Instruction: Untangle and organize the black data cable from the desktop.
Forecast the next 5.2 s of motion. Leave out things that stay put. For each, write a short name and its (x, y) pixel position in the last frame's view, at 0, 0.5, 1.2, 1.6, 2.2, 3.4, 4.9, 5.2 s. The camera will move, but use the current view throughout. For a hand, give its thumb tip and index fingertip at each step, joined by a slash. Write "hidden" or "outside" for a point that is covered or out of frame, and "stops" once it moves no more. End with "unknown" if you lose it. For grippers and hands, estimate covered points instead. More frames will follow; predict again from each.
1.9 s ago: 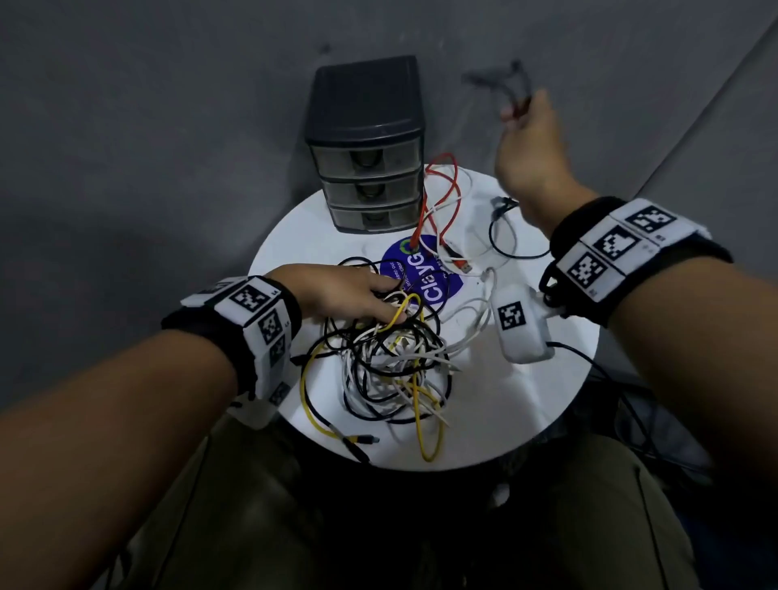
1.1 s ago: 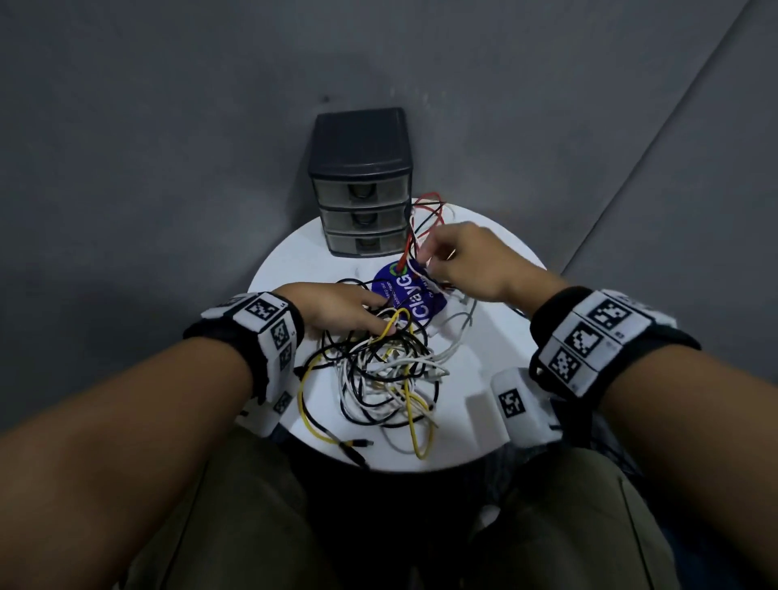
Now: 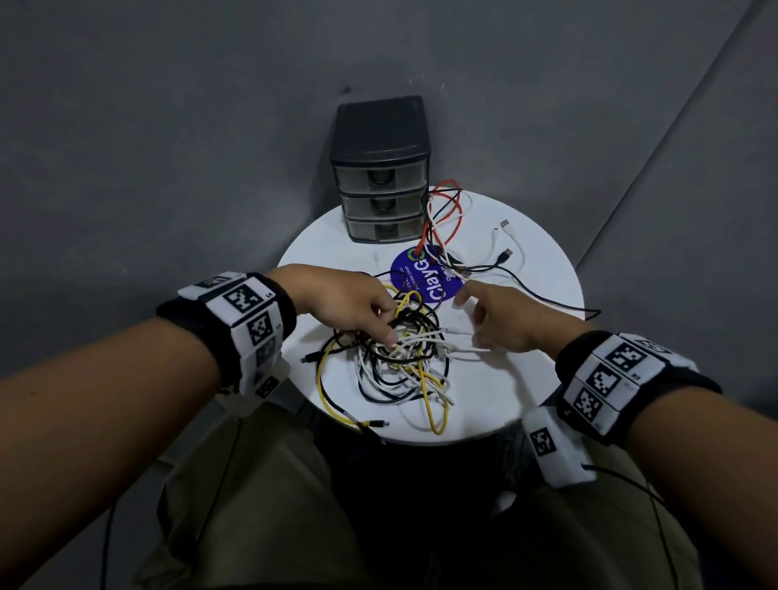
white data cable: (452, 341) (455, 335) (469, 335) (464, 336) (441, 347) (475, 315) (403, 393) (395, 372)
tangle of black, yellow and white cables: (395, 356) (394, 354) (395, 359) (396, 359) (394, 361) (395, 355) (376, 363) (376, 370)
left hand: (397, 341)/(368, 329) (400, 288)/(393, 295) (417, 319)/(423, 310) (398, 315)/(402, 294) (408, 327)/(381, 319) (381, 329)/(387, 314) (398, 314)/(396, 302) (384, 350)/(408, 328)
right hand: (476, 343)/(458, 305) (470, 334)/(470, 323) (490, 326)/(469, 307) (494, 318)/(482, 320) (463, 341)/(462, 352) (530, 287)/(528, 297) (424, 432)/(402, 412) (418, 387)/(421, 389)

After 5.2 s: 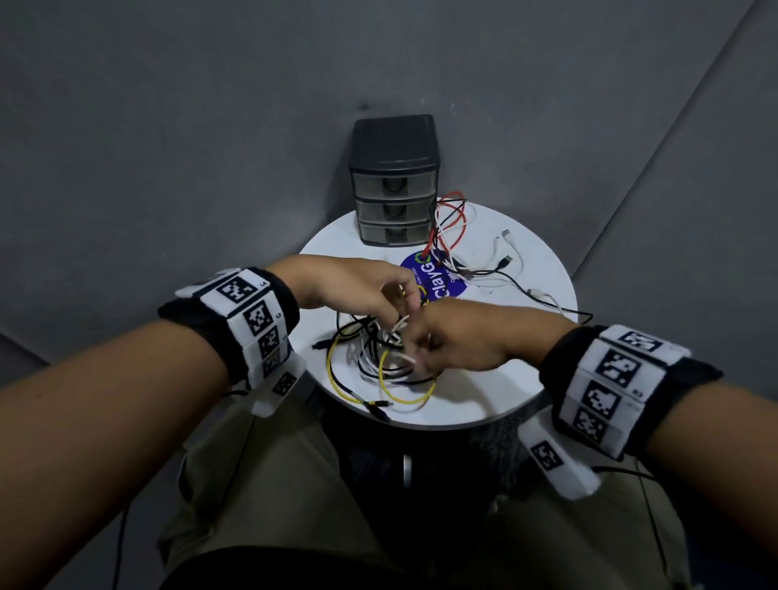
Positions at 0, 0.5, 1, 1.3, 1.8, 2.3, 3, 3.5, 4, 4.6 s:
white data cable: (404, 355) (410, 276) (414, 289) (421, 260) (439, 256) (439, 251) (432, 277) (442, 271) (452, 266) (448, 302)
tangle of black, yellow and white cables: (387, 352) (396, 324) (402, 323) (407, 314) (410, 313) (408, 316) (399, 326) (401, 341) (406, 337) (408, 356)
left hand: (395, 332)/(417, 316) (421, 313)/(413, 298) (419, 310)/(418, 297) (421, 299)/(418, 290) (427, 293)/(424, 276) (424, 279)/(405, 277) (415, 307)/(415, 277) (384, 298)/(406, 276) (386, 297)/(394, 303) (381, 324)/(389, 323)
right hand: (425, 370)/(427, 371) (417, 271)/(426, 274) (416, 283)/(458, 291) (430, 237)/(425, 264) (445, 221)/(433, 246) (455, 224)/(447, 250) (454, 249)/(456, 257) (484, 236)/(468, 242) (511, 206)/(504, 219) (459, 297)/(475, 319)

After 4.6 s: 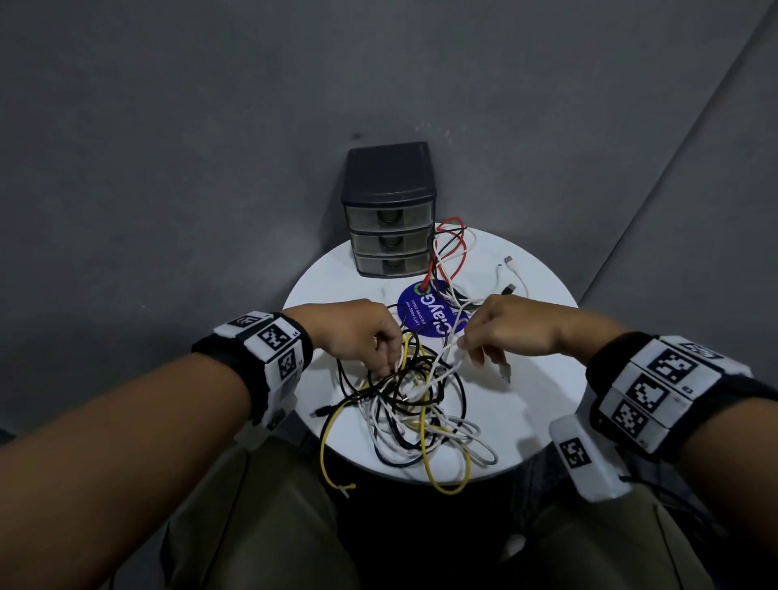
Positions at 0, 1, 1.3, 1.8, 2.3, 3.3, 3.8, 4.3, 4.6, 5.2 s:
white data cable: (450, 347) (402, 357) (430, 342) (431, 338) (429, 308) (449, 280) (441, 304) (454, 291) (457, 350) (443, 394)
tangle of black, yellow and white cables: (408, 404) (405, 400) (398, 375) (402, 373) (405, 361) (415, 378) (411, 380) (411, 379) (410, 380) (406, 384)
left hand: (379, 369)/(387, 368) (389, 348)/(392, 349) (402, 329)/(404, 331) (419, 317)/(420, 287) (431, 295)/(435, 269) (428, 336)/(419, 337) (427, 339)/(416, 347) (431, 344)/(422, 344) (425, 338)/(427, 332) (406, 328)/(425, 328)
right hand: (461, 341)/(480, 365) (408, 339)/(387, 352) (441, 344)/(441, 352) (427, 327)/(425, 318) (443, 289)/(444, 303) (485, 259)/(476, 248) (454, 282)/(459, 288) (470, 269)/(477, 275) (438, 278)/(405, 242) (449, 401)/(446, 404)

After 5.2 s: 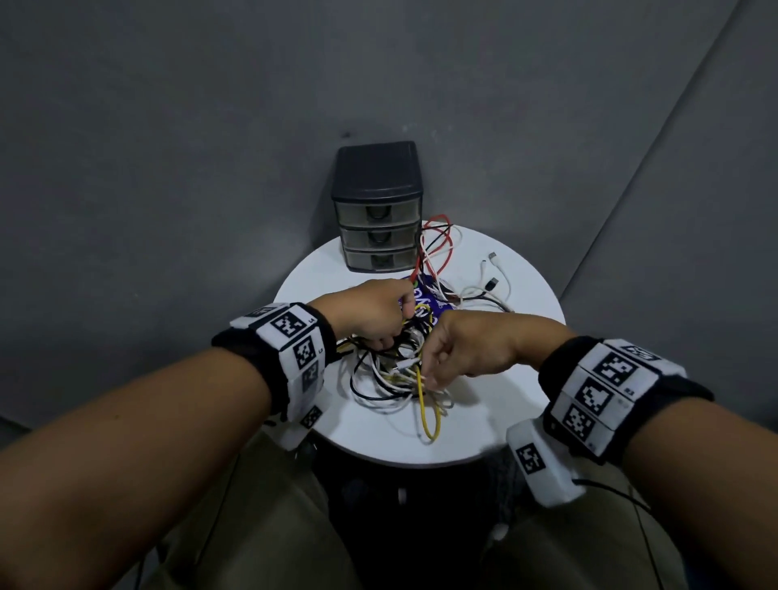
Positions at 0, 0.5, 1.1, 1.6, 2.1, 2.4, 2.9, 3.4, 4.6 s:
white data cable: (428, 380) (446, 290) (431, 287) (461, 213) (439, 215) (464, 213) (468, 353) (459, 378) (463, 379)
tangle of black, yellow and white cables: (393, 371) (405, 338) (407, 346) (405, 335) (400, 351) (400, 348) (399, 369) (399, 369) (392, 371)
left hand: (393, 317)/(411, 318) (401, 304)/(414, 307) (424, 292)/(417, 301) (409, 303)/(403, 304) (393, 329)/(395, 323) (391, 322)/(389, 322) (409, 338)/(414, 333) (403, 331)/(423, 338) (397, 329)/(413, 334)
right hand: (433, 385)/(431, 388) (459, 255)/(455, 256) (422, 251)/(435, 281) (497, 126)/(511, 149) (460, 118)/(453, 150) (497, 125)/(506, 164) (429, 293)/(429, 295) (453, 378)/(457, 358) (467, 368)/(466, 377)

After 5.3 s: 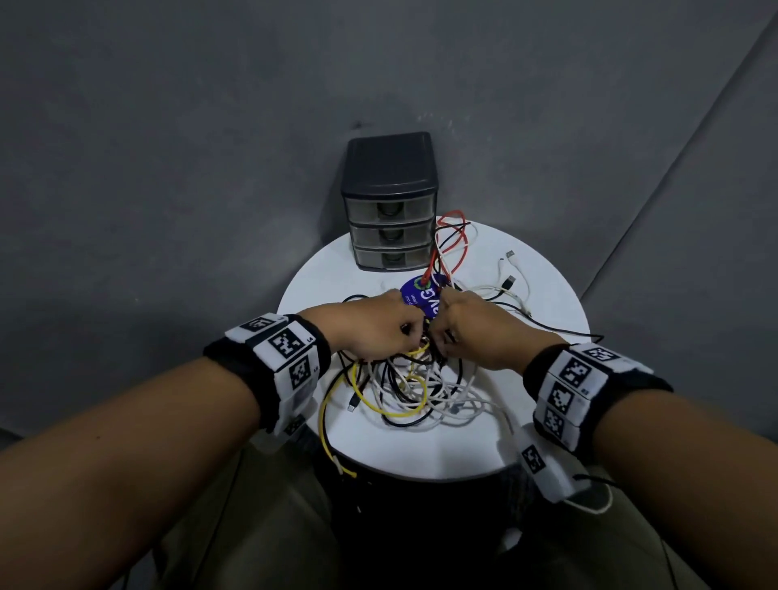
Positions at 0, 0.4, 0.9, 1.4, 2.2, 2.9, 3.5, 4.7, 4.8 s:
white data cable: (452, 383) (431, 325) (440, 309) (433, 286) (436, 285) (450, 288) (446, 319) (469, 268) (444, 321)
tangle of black, yellow and white cables: (396, 386) (385, 354) (387, 344) (379, 343) (384, 353) (392, 357) (393, 363) (399, 371) (396, 369)
left hand: (411, 343)/(416, 345) (433, 318)/(428, 319) (435, 301)/(414, 309) (421, 286)/(394, 298) (420, 283)/(397, 300) (430, 303)/(407, 308) (428, 309)/(409, 315) (428, 339)/(418, 327) (427, 331)/(418, 320)
right hand: (445, 350)/(443, 353) (435, 296)/(437, 298) (435, 270)/(432, 293) (446, 268)/(451, 267) (423, 330)/(423, 334) (463, 220)/(469, 230) (441, 279)/(446, 285) (516, 233)/(463, 208) (450, 263)/(447, 276)

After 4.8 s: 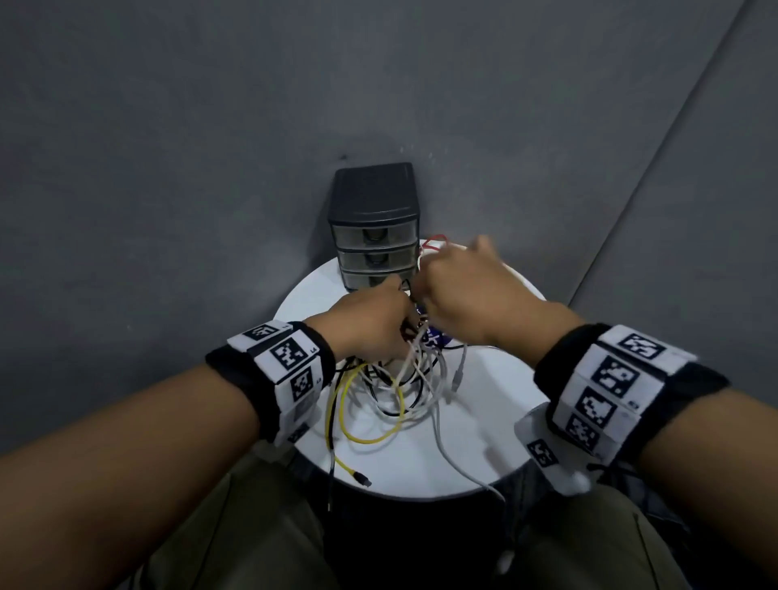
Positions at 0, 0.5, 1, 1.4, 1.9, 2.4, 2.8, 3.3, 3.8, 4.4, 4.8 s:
white data cable: (425, 341) (422, 333) (523, 229) (540, 212) (469, 179) (429, 201) (480, 237) (424, 289) (479, 174) (445, 202) (528, 197)
tangle of black, yellow and white cables: (382, 389) (374, 375) (370, 393) (374, 385) (387, 389) (389, 398) stops
left hand: (411, 351)/(402, 341) (407, 337)/(399, 332) (403, 363)/(392, 360) (408, 364)/(395, 359) (418, 379)/(403, 361) (432, 336)/(435, 331) (422, 301)/(414, 320) (431, 238)/(422, 259) (350, 160)/(367, 167) (468, 261)/(468, 215) (443, 224)/(441, 260)
right hand: (429, 286)/(428, 298) (420, 291)/(429, 294) (611, 152)/(598, 163) (678, 114)/(668, 130) (532, 98)/(528, 108) (468, 120)/(461, 132) (501, 203)/(493, 210) (418, 310)/(415, 312) (493, 204)/(493, 228) (460, 156)/(442, 138) (638, 110)/(626, 76)

